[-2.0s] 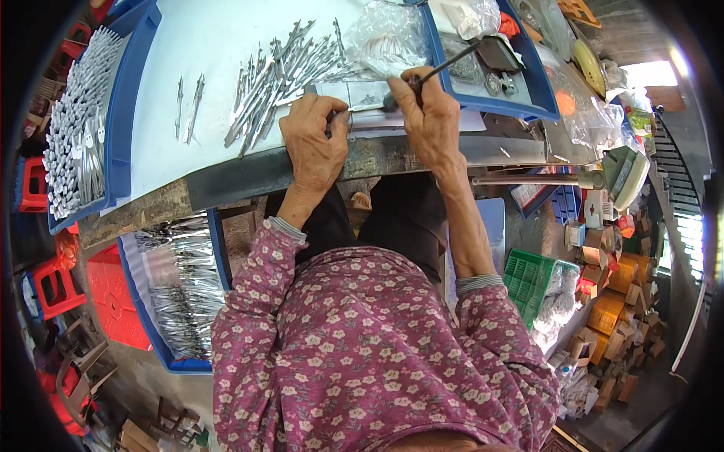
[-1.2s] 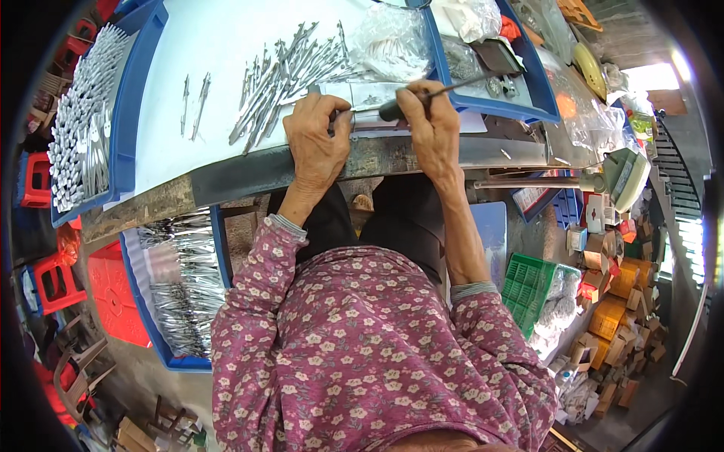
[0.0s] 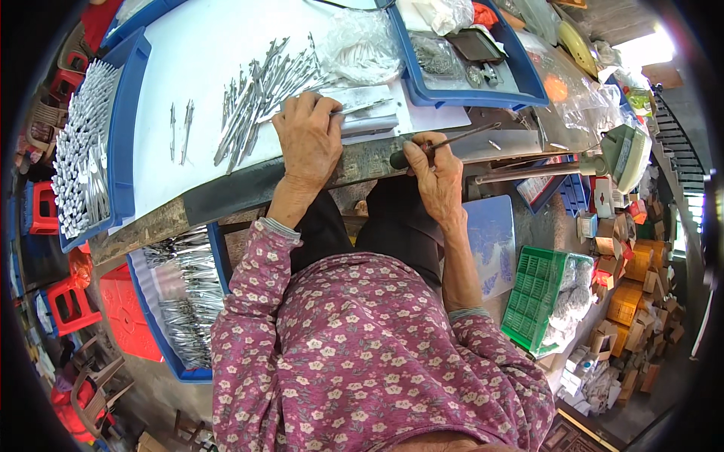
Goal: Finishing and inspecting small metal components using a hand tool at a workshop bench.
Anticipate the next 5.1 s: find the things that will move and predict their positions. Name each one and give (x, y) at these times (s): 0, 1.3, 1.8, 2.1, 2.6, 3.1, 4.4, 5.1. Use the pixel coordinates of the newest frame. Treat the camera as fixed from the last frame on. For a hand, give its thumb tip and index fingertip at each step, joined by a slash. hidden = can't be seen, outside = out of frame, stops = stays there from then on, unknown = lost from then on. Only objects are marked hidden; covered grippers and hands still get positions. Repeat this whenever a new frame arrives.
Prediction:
dark-handled hand tool with long metal shaft: (445, 142) (413, 149) (412, 149) (411, 148) (417, 147) (415, 149) (411, 146) (456, 43)
slim silver metal compass piece: (354, 110) (336, 118) (332, 119) (333, 117) (301, 101) (174, 133) (183, 126) (183, 126)
left hand: (339, 119)/(338, 109) (322, 126)/(321, 121) (324, 126)/(322, 120) (326, 126)/(326, 117) (300, 117)/(296, 111) (193, 146)/(189, 143) (212, 127)/(215, 114) (224, 128)/(223, 101)
right hand: (407, 147)/(415, 143) (379, 161)/(388, 153) (378, 161)/(387, 154) (379, 160)/(387, 153) (381, 159)/(389, 152) (384, 158)/(390, 152) (380, 157)/(388, 151) (445, 73)/(438, 66)

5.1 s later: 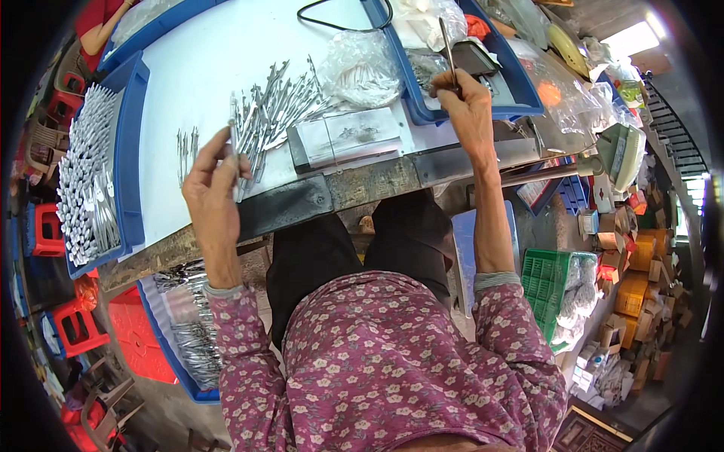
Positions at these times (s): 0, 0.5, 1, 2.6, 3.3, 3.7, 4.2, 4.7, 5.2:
dark-handled hand tool with long metal shaft: (450, 61) (389, 66) (339, 75) (395, 67) (356, 116) (349, 163) (352, 170) (362, 145) (387, 77)
slim silver metal compass piece: (235, 145) (360, 184) (353, 195) (338, 143) (342, 146) (336, 154) (336, 154) (336, 138) (340, 140)
left hand: (231, 159)/(227, 132) (344, 205)/(353, 185) (341, 206)/(347, 193) (324, 155)/(329, 129) (339, 153)/(329, 116) (343, 161)/(336, 115) (349, 159)/(341, 115) (332, 146)/(329, 132) (327, 147)/(324, 142)
right hand: (441, 93)/(434, 85) (412, 76)/(411, 69) (364, 84)/(352, 77) (372, 98)/(369, 88) (365, 139)/(358, 124) (371, 154)/(359, 148) (372, 160)/(358, 154) (380, 144)/(359, 138) (345, 101)/(339, 86)

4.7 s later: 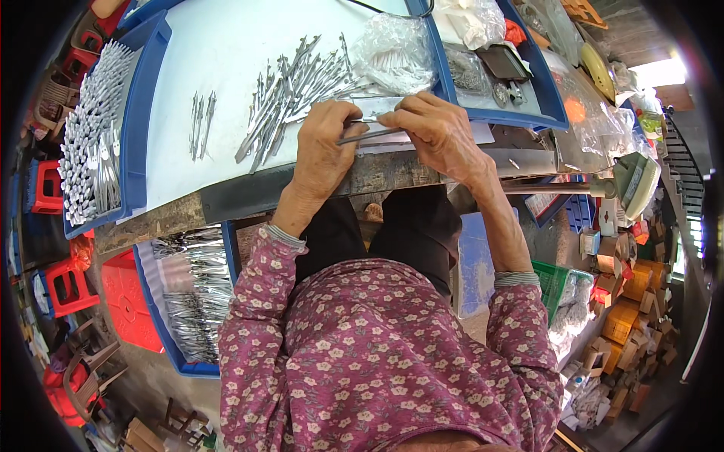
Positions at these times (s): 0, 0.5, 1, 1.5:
dark-handled hand tool with long metal shaft: (390, 131) (429, 66) (474, 83) (502, 81)
left hand: (358, 127)/(358, 113) (352, 127)/(351, 122) stops
right hand: (408, 132)/(389, 123) (382, 83)/(377, 67) (403, 89)/(420, 76) (439, 76)/(452, 74)

